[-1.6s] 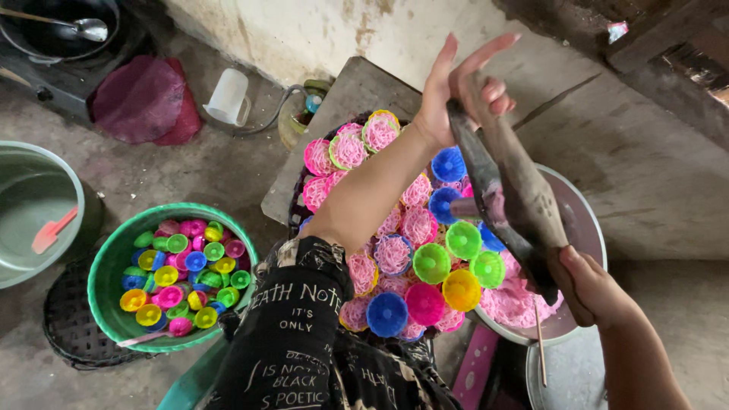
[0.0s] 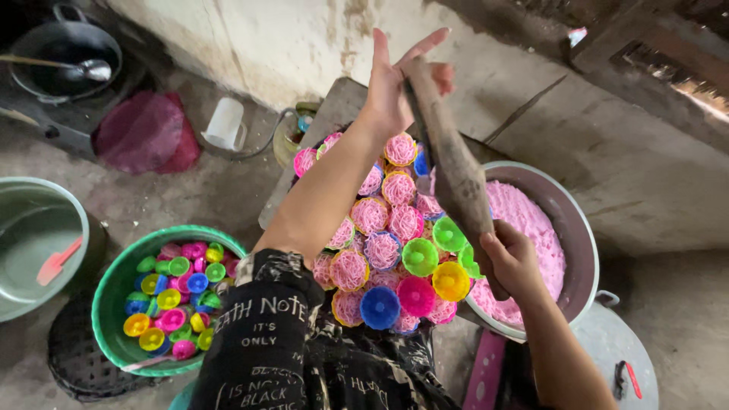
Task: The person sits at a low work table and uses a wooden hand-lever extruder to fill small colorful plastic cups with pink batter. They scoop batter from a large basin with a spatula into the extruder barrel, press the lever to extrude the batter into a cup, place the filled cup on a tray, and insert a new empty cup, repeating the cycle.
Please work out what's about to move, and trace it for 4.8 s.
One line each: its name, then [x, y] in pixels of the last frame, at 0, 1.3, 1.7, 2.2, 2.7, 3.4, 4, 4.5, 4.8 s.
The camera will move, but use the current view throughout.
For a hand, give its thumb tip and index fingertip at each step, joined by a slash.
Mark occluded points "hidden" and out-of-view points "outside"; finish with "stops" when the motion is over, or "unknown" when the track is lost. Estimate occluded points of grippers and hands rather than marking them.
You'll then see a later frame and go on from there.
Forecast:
dark wooden extruder handle with metal barrel: [437, 182] [448, 316] [408, 293] [398, 287] [403, 292] [417, 297] [527, 290] [527, 270] [527, 248]
wooden extruder handle with white plunger: [460, 182] hidden [534, 327] [504, 305] [511, 312] [492, 327] [491, 309] [488, 297] [484, 292]
wooden batter spatula: [532, 331] [532, 331] [526, 304] [520, 276] [536, 288] [509, 321] [648, 329] [666, 324] [709, 327]
left hand: [378, 36]/[444, 40] [465, 345]/[477, 329] [466, 328]/[470, 299] [448, 319]/[454, 290] [446, 321]/[459, 290] [448, 329]/[461, 298] [521, 285]/[530, 270] [526, 264]/[523, 250] [518, 248]/[512, 237]

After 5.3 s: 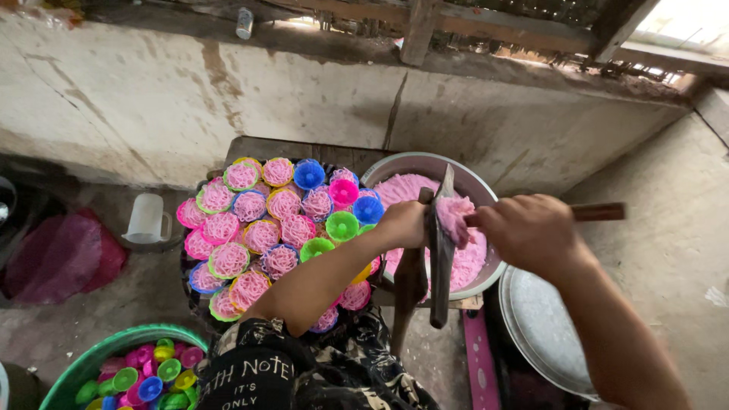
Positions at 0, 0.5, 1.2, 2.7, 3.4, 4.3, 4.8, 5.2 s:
dark wooden extruder handle with metal barrel: [442, 230] [420, 213] [443, 229] [439, 203] [349, 150] [328, 252] [322, 257] [373, 273]
wooden extruder handle with white plunger: [410, 277] [418, 279] [412, 269] [420, 256] [413, 234] [378, 258] [370, 253] [453, 287]
wooden batter spatula: [535, 215] [525, 216] [536, 217] [496, 220] hidden hidden hidden hidden
left hand: [431, 235]/[428, 223] [412, 207]/[412, 201] [440, 232]/[432, 217] [429, 208]/[427, 195] [380, 185]/[383, 163] [315, 273]/[318, 253] [323, 276]/[322, 247] [308, 341]/[274, 251]
right hand: [483, 220]/[495, 220] [516, 215]/[530, 206] [490, 225]/[507, 223] [484, 222]/[493, 221] [481, 226]/[443, 224] [370, 311]/[377, 252] [378, 337]/[371, 254] [448, 373]/[388, 285]

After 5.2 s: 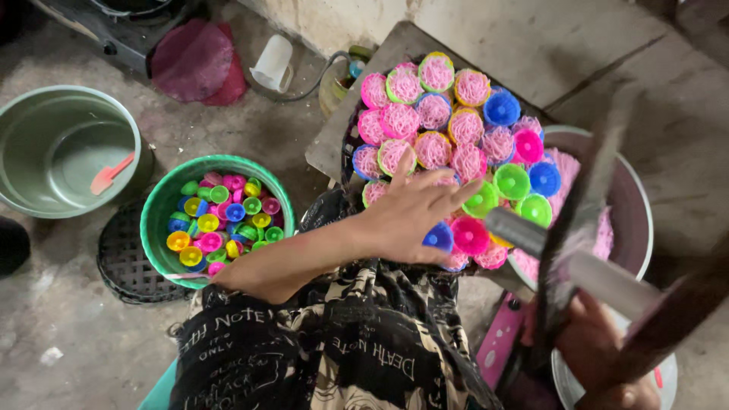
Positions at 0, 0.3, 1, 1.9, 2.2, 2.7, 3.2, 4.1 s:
dark wooden extruder handle with metal barrel: [565, 251] [599, 243] [556, 245] [486, 259] [508, 279] [479, 236] [479, 225] [443, 228]
wooden extruder handle with white plunger: [672, 317] [686, 321] [653, 303] [595, 265] [630, 270] [540, 235] [529, 225] [491, 243]
left hand: [450, 268]/[480, 178] [422, 272]/[476, 214] [415, 270]/[478, 209] [419, 131]/[545, 49] [476, 172]/[577, 39] [403, 68]/[448, 80] [400, 53]/[435, 71] [386, 58]/[420, 94]
right hand: [619, 383]/[568, 268] [641, 392]/[598, 273] [608, 392]/[559, 265] [541, 287]/[500, 305] [623, 327]/[532, 300] [591, 298]/[551, 285] [574, 297]/[541, 274] [516, 315]/[506, 261]

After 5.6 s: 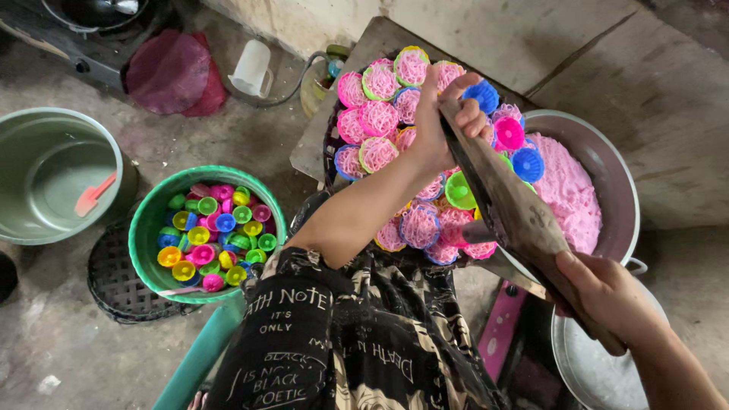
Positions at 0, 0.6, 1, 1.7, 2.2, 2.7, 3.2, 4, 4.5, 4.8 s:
dark wooden extruder handle with metal barrel: [484, 222] [484, 228] [474, 209] [584, 239] [500, 136] [355, 121] [363, 123] [441, 175] [447, 192] [434, 179]
wooden extruder handle with white plunger: [524, 222] [513, 229] [498, 206] outside [723, 265] [488, 161] [482, 182] [565, 244] [555, 262] [569, 234]
wooden batter spatula: [578, 268] [578, 268] [578, 268] [578, 268] [578, 268] [583, 284] [586, 295] [520, 275] [558, 279] [550, 275]
left hand: [427, 67]/[476, 77] [419, 70]/[466, 91] [399, 38]/[483, 59] [546, 230]/[563, 229] [524, 176]/[544, 155] [382, 146]/[389, 123] [382, 155]/[389, 131] [472, 209]/[484, 168] [484, 236]/[494, 197] [485, 219]/[491, 183]
right hand: [560, 254]/[555, 286] [546, 263]/[539, 283] [532, 253]/[511, 253] [663, 229]/outside outside [554, 239]/[568, 243] [583, 291]/[572, 286] [515, 271]/[514, 264] [560, 280]/[553, 278] [551, 272]/[549, 274]

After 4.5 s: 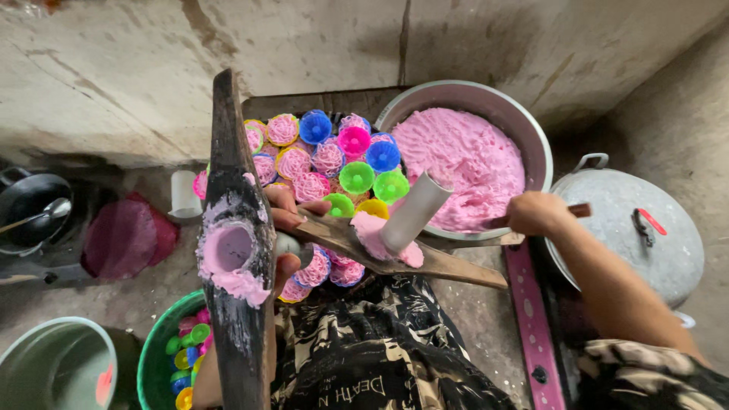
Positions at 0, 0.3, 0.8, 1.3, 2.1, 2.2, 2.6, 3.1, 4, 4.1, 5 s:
dark wooden extruder handle with metal barrel: [235, 248] [199, 251] [191, 245] [263, 222] [463, 172] [465, 169] [464, 152] [475, 161] [451, 147] [459, 146] [458, 151]
wooden extruder handle with white plunger: [387, 243] [370, 217] [356, 222] [394, 228] [484, 211] [484, 211] [438, 203] [447, 206] [453, 213] [447, 211] [440, 209]
wooden batter spatula: [524, 218] [519, 217] [502, 234] [505, 223] [618, 111] [613, 107] [575, 145] [602, 126] [596, 136] [613, 130] [613, 137]
left hand: [298, 262]/[298, 221] [278, 252]/[273, 217] [267, 246]/[263, 208] [336, 219]/[336, 200] [461, 175]/[466, 153] [461, 173]/[465, 152] [448, 152]/[446, 141] [466, 162]/[457, 149] [436, 144]/[435, 141] [446, 151]/[444, 143] [446, 145]/[443, 128]
right hand: [516, 221]/[512, 222] [511, 216]/[513, 219] [482, 233]/[490, 233] [505, 227]/[508, 220] [604, 132]/[596, 102] [596, 128]/[588, 98] [542, 150]/[531, 131] [555, 137]/[567, 127] [588, 148]/[612, 123] [605, 143]/[627, 120] [563, 142]/[567, 135]

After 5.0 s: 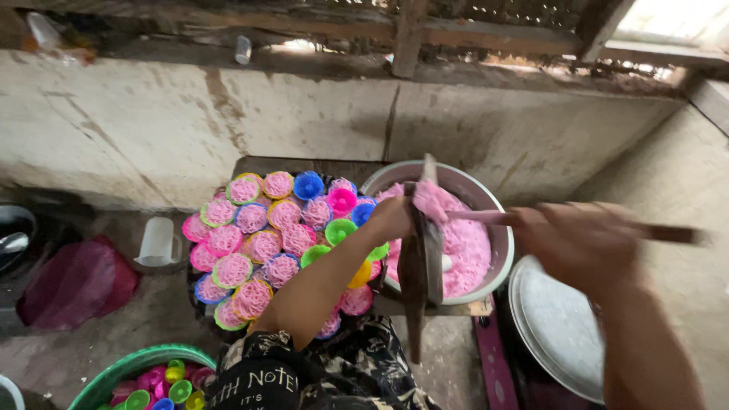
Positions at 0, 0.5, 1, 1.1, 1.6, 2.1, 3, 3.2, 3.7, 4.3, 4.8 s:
dark wooden extruder handle with metal barrel: [431, 225] [448, 226] [441, 213] [430, 206] [420, 204] [389, 189] [348, 233] [353, 242] [353, 228] [353, 238] [347, 244]
wooden extruder handle with white plunger: [412, 279] [428, 273] [425, 267] [420, 265] [416, 263] [409, 257] [436, 221] [421, 239] [389, 212] [391, 204] [374, 220]
wooden batter spatula: [558, 224] [482, 244] [499, 251] [489, 254] [481, 248] [503, 239] hidden hidden hidden hidden [458, 294]
left hand: [419, 220]/[418, 204] [430, 225]/[430, 214] [433, 220]/[429, 210] [426, 218]/[422, 206] [421, 204]/[419, 200] [397, 191]/[404, 181] [339, 242]/[341, 222] [341, 260]/[347, 238] [345, 250]/[346, 224] [243, 118]/[290, 103] [232, 143]/[261, 142]
right hand: [517, 224]/[520, 219] [486, 250]/[483, 246] [486, 249]/[498, 241] [486, 252]/[493, 243] [484, 246]/[492, 238] [497, 247]/[503, 241] [409, 258]/[453, 183] [394, 281]/[434, 202] [422, 284]/[382, 238] [466, 244]/[426, 262] [442, 250]/[427, 265]

